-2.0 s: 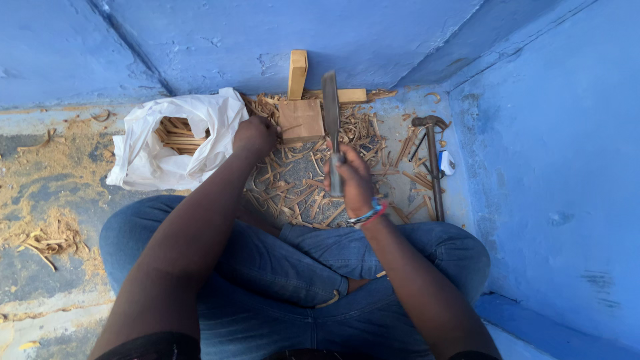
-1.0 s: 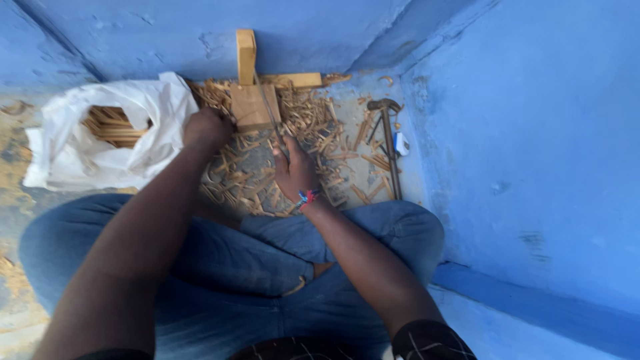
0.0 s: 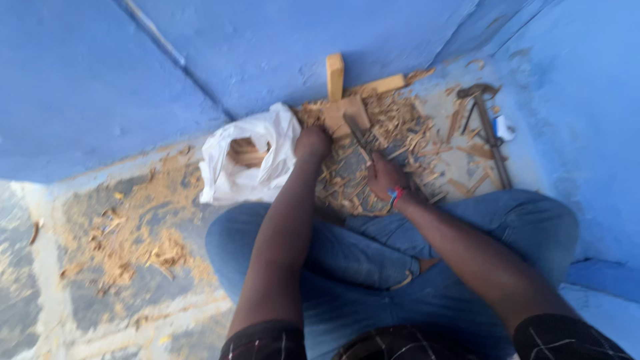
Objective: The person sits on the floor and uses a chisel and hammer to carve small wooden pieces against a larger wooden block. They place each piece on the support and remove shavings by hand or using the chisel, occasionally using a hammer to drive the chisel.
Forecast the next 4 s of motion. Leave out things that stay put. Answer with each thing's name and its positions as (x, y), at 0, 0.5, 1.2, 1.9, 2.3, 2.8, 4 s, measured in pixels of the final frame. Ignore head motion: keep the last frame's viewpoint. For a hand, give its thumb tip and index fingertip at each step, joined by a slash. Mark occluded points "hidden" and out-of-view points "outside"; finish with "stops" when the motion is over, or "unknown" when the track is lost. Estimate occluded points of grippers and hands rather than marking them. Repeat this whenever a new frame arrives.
large knife with grey handle: (360, 143) (367, 121) (366, 125) (362, 134) (365, 134) (360, 134) (358, 134)

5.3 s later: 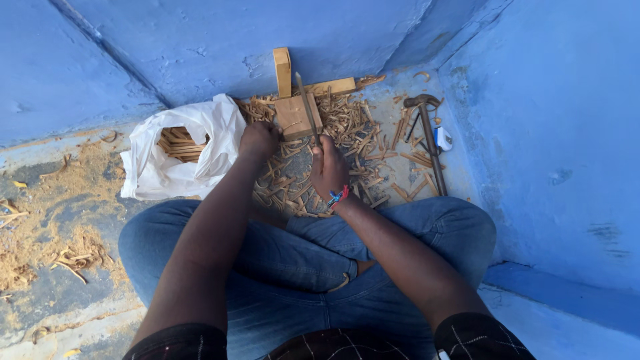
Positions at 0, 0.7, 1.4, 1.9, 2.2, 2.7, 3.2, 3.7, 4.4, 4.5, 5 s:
large knife with grey handle: (309, 115) (304, 131) (302, 139) (299, 138) (315, 113) (336, 113) (316, 128) (322, 109) (361, 116) (363, 124) (433, 156)
thin wooden stick: (288, 127) (288, 129) (287, 132) (285, 129) (290, 125) (291, 123) (288, 115) (288, 113) (284, 153) (290, 156) (343, 128)
left hand: (280, 128)/(276, 132) (282, 129)/(276, 132) (282, 129)/(276, 131) (278, 128)/(276, 130) (280, 128)/(276, 131) (281, 127)/(276, 131) (278, 121)/(282, 129) (278, 117)/(276, 120) (282, 154)/(277, 145) (287, 164)/(282, 154) (355, 111)/(349, 124)
right hand: (317, 152)/(319, 144) (311, 155)/(314, 148) (309, 155)/(312, 146) (306, 161)/(312, 158) (319, 150)/(318, 141) (331, 141)/(334, 137) (314, 152)/(323, 142) (317, 139)/(325, 131) (338, 154)/(348, 151) (343, 160)/(353, 156) (405, 166)/(401, 163)

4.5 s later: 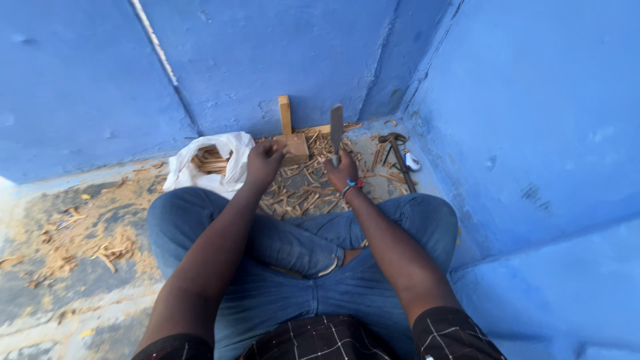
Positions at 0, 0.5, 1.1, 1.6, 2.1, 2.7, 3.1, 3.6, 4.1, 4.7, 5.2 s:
large knife with grey handle: (336, 134) (388, 159) (360, 145) (335, 132) (345, 142) (341, 149) (337, 146) (334, 142) (336, 141) (324, 179) (402, 119)
thin wooden stick: (287, 148) (313, 109) hidden hidden (300, 172) (300, 172) (302, 170) (298, 159) (298, 155) (315, 170) (328, 182)
left hand: (284, 152)/(282, 148) (318, 97)/(317, 109) (294, 157)/(290, 153) (306, 170)/(296, 172) (302, 168)/(295, 171) (304, 172)/(302, 167) (304, 169)/(304, 166) (298, 160)/(297, 157) (300, 159)/(295, 152) (308, 186)/(294, 163) (322, 187)/(319, 184)
right hand: (324, 158)/(332, 159) (368, 165)/(368, 169) (339, 148)/(337, 148) (317, 149)/(325, 150) (329, 164)/(337, 164) (325, 171)/(334, 170) (322, 168)/(332, 169) (321, 167)/(329, 165) (325, 164)/(331, 164) (333, 168)/(335, 168) (381, 144)/(394, 132)

